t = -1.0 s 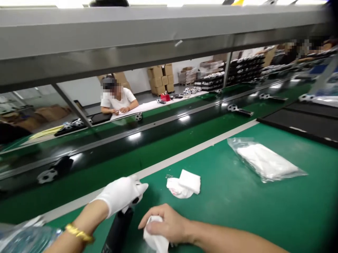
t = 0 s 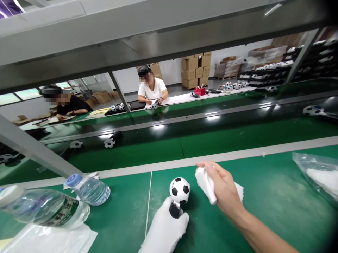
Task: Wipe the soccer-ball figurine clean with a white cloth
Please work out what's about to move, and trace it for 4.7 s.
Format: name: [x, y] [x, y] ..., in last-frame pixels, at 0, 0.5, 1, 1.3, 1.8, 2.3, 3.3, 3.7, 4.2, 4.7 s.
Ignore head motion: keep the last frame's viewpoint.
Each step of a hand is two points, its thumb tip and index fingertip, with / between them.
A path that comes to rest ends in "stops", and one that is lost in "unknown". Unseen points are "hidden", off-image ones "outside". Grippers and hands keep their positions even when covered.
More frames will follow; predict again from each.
soccer-ball figurine with black handle: [178, 200] [181, 204] [181, 208] [181, 211] [171, 215] [166, 209] [176, 214] stops
white wiping cloth: [206, 184] [193, 199] [177, 201] [192, 200] [185, 201] [191, 181] [231, 198] [204, 209] [196, 212] [196, 216]
white sponge block: [238, 191] [238, 191] [238, 191] [238, 191] [238, 191] [238, 191] [223, 185] [197, 186] [189, 184] [187, 191]
right hand: [204, 167]/[196, 168] [169, 179]/[163, 183] [169, 189]/[161, 189] [174, 177]/[166, 174] [166, 178]/[159, 174] [188, 161]/[183, 158] [226, 192]/[221, 177] [201, 195]/[195, 188] [191, 192]/[187, 193] [189, 196]/[185, 198]

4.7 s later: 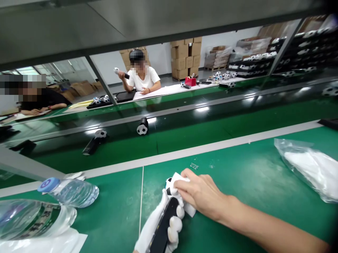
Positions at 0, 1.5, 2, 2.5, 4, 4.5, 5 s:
soccer-ball figurine with black handle: [171, 206] hidden [171, 205] [170, 170] hidden [179, 207] [178, 213]
white wiping cloth: [189, 206] [181, 202] [197, 184] [182, 160] [211, 190] hidden hidden
white sponge block: [180, 183] [211, 181] stops
right hand: [182, 188]/[178, 190] [153, 183]/[142, 186] [192, 156]/[181, 153] [170, 142]/[165, 146] [196, 156]/[189, 160] [164, 181]/[157, 182] [165, 190]/[165, 198]

